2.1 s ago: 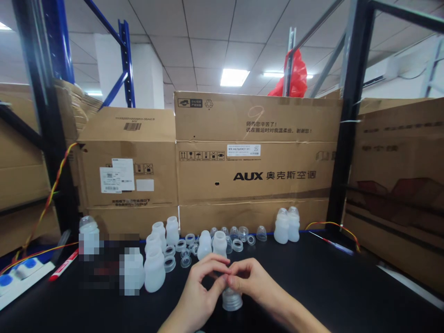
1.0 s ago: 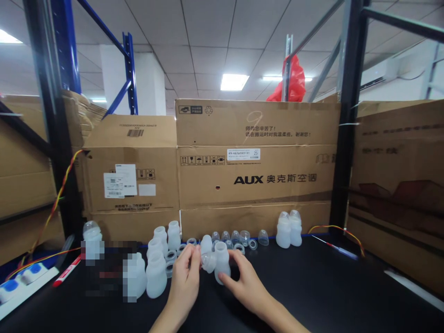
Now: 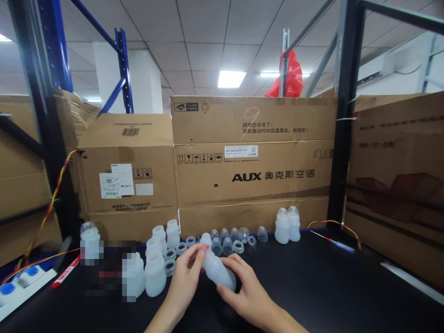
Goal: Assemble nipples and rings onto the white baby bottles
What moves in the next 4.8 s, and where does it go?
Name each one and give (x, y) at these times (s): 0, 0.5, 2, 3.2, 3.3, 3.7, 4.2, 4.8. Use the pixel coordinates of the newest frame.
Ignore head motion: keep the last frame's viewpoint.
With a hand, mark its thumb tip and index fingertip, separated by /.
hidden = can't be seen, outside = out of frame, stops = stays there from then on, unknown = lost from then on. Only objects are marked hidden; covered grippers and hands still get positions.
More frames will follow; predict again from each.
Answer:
white baby bottle: (221, 273) (229, 260) (230, 260) (212, 279) (210, 276) (217, 273) stops
clear ring with nipple: (206, 256) (207, 255) (213, 246) (211, 260) (208, 256) (218, 256) stops
clear dome cap: (227, 246) (227, 246) (227, 246) (227, 246) (227, 246) (229, 244) (227, 235) (219, 251)
left hand: (206, 248)/(210, 250) (206, 246)/(209, 249) (211, 256)/(213, 250) (225, 265)/(219, 256) (222, 262)/(218, 256) (227, 288)/(225, 266) (231, 291)/(227, 272) (226, 294)/(231, 266)
right hand: (222, 288)/(215, 266) (228, 269)/(227, 253) (226, 268)/(229, 255) (220, 280)/(214, 276) (227, 274)/(221, 260) (228, 260)/(222, 247) (230, 255)/(223, 237) (223, 283)/(211, 263)

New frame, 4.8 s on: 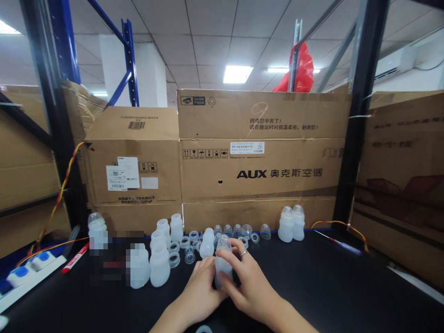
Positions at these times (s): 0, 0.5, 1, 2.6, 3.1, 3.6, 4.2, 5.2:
white baby bottle: (223, 268) (222, 267) (222, 266) (297, 242) (301, 234) stops
clear ring with nipple: (224, 251) (223, 250) (222, 248) (299, 227) (301, 221) stops
clear dome cap: (224, 245) (223, 246) (222, 244) (299, 222) (301, 217) stops
white baby bottle: (207, 243) (207, 243) (207, 243) (207, 243) (208, 253) (223, 267) (228, 264) (230, 262)
left hand: (229, 287)/(234, 261) (229, 286)/(229, 271) (228, 284)/(231, 274) (224, 280)/(225, 269) (211, 260)/(209, 258) (223, 278)/(222, 257) (231, 286)/(228, 270) (231, 283)/(225, 265)
right hand: (226, 277)/(215, 257) (220, 291)/(214, 261) (223, 276)/(221, 240) (293, 247)/(293, 242) (299, 245)/(304, 245) (296, 247)/(300, 253) (257, 248)/(253, 235) (245, 250)/(240, 240)

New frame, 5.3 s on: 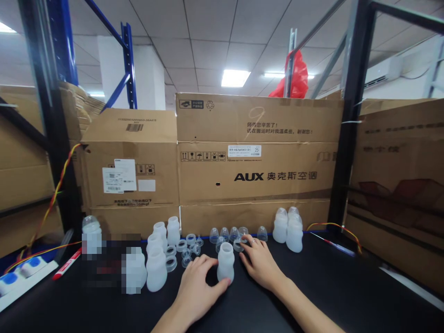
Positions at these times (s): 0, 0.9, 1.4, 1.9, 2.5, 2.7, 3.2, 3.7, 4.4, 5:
white baby bottle: (225, 264) (212, 251) (211, 248) stops
clear screw ring: (238, 245) (235, 248) (232, 245) (231, 244) (234, 235) (231, 241) (216, 261) (213, 260) (218, 265) (221, 270)
clear silicone nipple: hidden hidden hidden hidden hidden hidden (232, 267) (230, 258) (222, 263) (223, 269)
left hand: (226, 280)/(221, 269) (210, 266)/(204, 250) (210, 270)/(206, 255) (210, 271)/(207, 255) (207, 266)/(202, 246) (208, 257)/(199, 237) (220, 271)/(220, 251) (218, 267)/(217, 251) (217, 274)/(221, 257) (220, 275)/(226, 261)
right hand: (243, 253)/(238, 247) (241, 254)/(238, 257) (239, 256)/(235, 260) (238, 259)/(227, 250) (241, 257)/(231, 237) (235, 263)/(231, 235) (226, 280)/(219, 252) (230, 270)/(224, 246) (227, 266)/(219, 271) (228, 272)/(222, 251)

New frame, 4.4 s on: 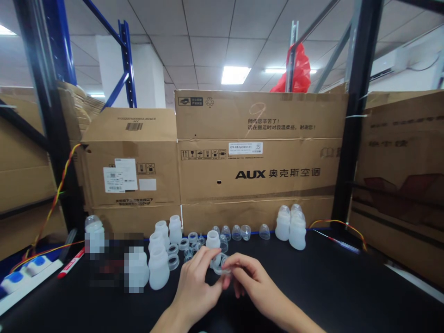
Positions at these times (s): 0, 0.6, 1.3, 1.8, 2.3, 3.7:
clear screw ring: (220, 264) (223, 269) (230, 277) (235, 271) (238, 273) (221, 266)
clear silicone nipple: (223, 262) (225, 268) (232, 275) (237, 268) (241, 269) (222, 261)
left hand: (219, 272)/(223, 255) (222, 274)/(227, 259) (223, 282)/(237, 262) (240, 304)/(236, 257) (243, 306)/(239, 258) (218, 263)/(226, 260)
right hand: (229, 264)/(221, 269) (230, 270)/(223, 249) (230, 274)/(231, 281) (234, 266)/(237, 269) (236, 266)/(239, 268) (228, 262)/(221, 259)

